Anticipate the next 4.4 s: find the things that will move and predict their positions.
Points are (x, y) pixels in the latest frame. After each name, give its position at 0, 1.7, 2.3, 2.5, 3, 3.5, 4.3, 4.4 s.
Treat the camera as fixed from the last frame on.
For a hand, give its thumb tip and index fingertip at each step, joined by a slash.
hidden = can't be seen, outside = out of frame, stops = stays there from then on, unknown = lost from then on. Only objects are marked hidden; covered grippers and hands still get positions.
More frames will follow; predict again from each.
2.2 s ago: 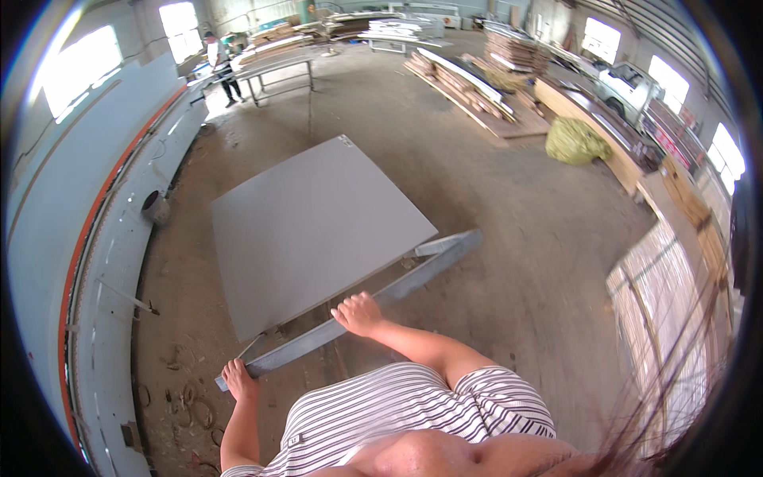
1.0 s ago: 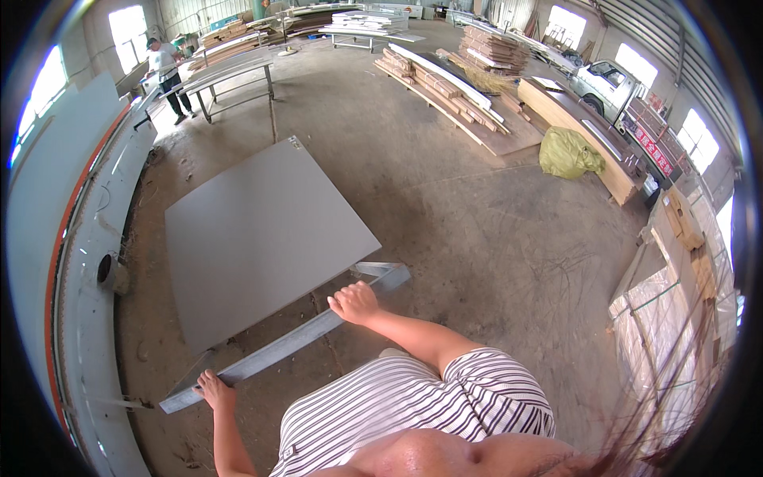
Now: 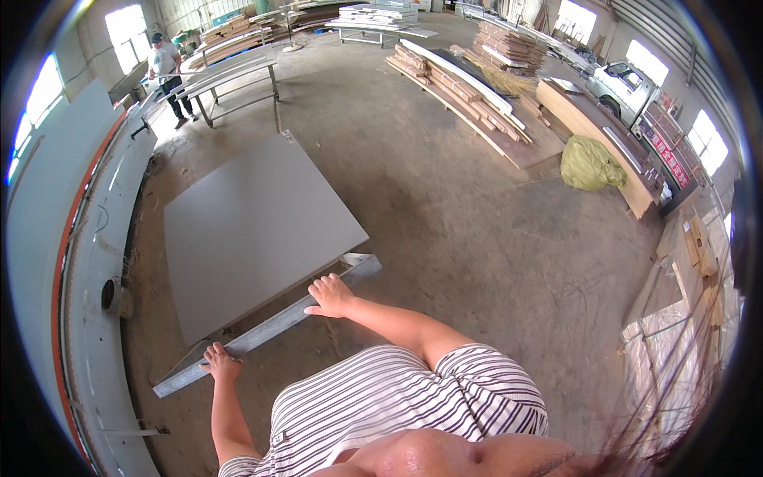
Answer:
metal cart with grey panel top: (254, 241) (251, 241) (247, 246) (242, 244) (234, 250) (224, 275) (194, 301) (193, 301)
left hand: (242, 364)/(218, 345) (230, 365)/(210, 348) (232, 364)/(210, 349) (232, 361)/(210, 347) (233, 361)/(210, 347) (241, 357)/(217, 340) (319, 428)/(322, 428) (321, 426)/(324, 426)
right hand: (308, 309)/(317, 292) (335, 284)/(344, 278) (332, 294)/(340, 278) (332, 295)/(339, 280) (331, 295)/(339, 280) (331, 284)/(339, 279) (289, 310)/(295, 299) (289, 310)/(295, 300)

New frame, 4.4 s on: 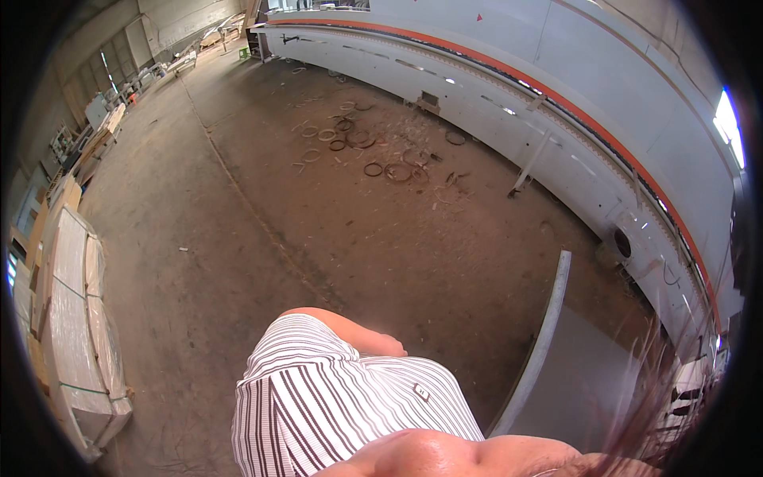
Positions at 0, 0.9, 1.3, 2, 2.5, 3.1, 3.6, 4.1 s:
metal cart with grey panel top: (578, 388) (568, 390) (567, 415) (577, 431) (569, 432) outside outside outside
left hand: (400, 362)/(397, 359) (390, 366)/(388, 361) (390, 356)/(391, 354) (462, 336)/(474, 338) (503, 396)/(526, 401) (447, 463)/outside outside (407, 476)/outside
right hand: (484, 452)/(482, 460) (468, 450)/(468, 453) (484, 451)/(476, 460) (486, 454)/(479, 463) (415, 432)/(413, 434) (342, 433)/(337, 429) (327, 336)/(326, 332) (338, 368)/(337, 365)

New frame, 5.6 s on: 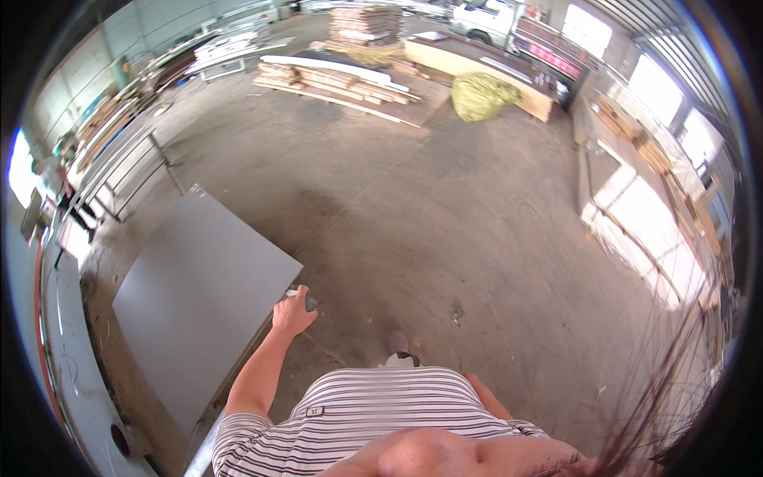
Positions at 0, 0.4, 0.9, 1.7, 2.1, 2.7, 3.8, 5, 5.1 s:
metal cart with grey panel top: (200, 304) (208, 284) (226, 241) (207, 180) (214, 154) (215, 125) (192, 112) (181, 99) (180, 99)
left hand: (312, 310)/(304, 291) (311, 288)/(297, 271) (311, 247)/(297, 233) (293, 164)/(282, 158) (281, 136)/(270, 132) (258, 116)/(249, 114) (218, 114)/(207, 114) (201, 99)/(193, 103) (202, 98)/(194, 103)
right hand: (454, 378)/(456, 379) (443, 336)/(446, 340) (471, 301)/(474, 306) (414, 219)/(416, 222) (399, 188)/(405, 193) (352, 122)/(356, 125) (294, 92)/(298, 93) (251, 85)/(255, 85) (246, 83)/(250, 84)

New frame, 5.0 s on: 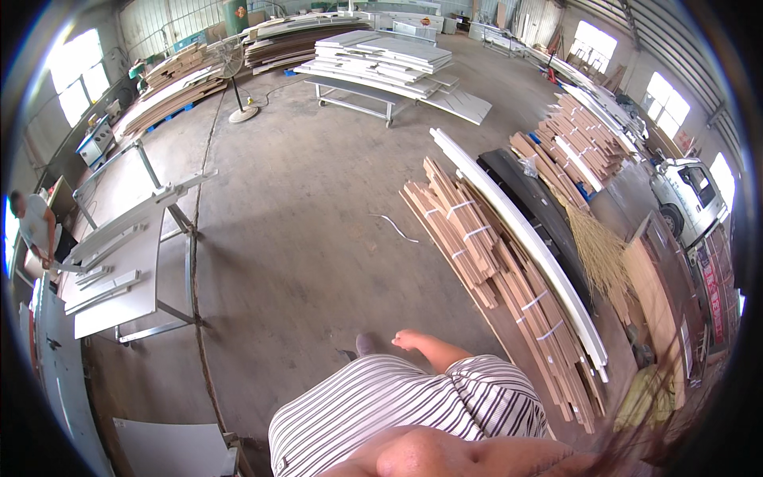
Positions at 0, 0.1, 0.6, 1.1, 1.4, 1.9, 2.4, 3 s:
metal cart with grey panel top: (176, 459) (173, 449) (170, 431) (178, 453) (177, 446) (181, 436) outside outside
left hand: (236, 472)/outside (238, 463)/(217, 469) (235, 440)/(216, 448) (230, 424)/(210, 425) (229, 420)/(211, 422) (231, 419)/(205, 414) (252, 296)/(248, 293) (222, 233)/(223, 235)
right hand: (391, 342)/(401, 346) (381, 324)/(391, 328) (376, 292)/(384, 296) (361, 296)/(370, 301) (374, 291)/(382, 294) (381, 181)/(381, 178) (308, 210)/(315, 217) (279, 183)/(285, 189)

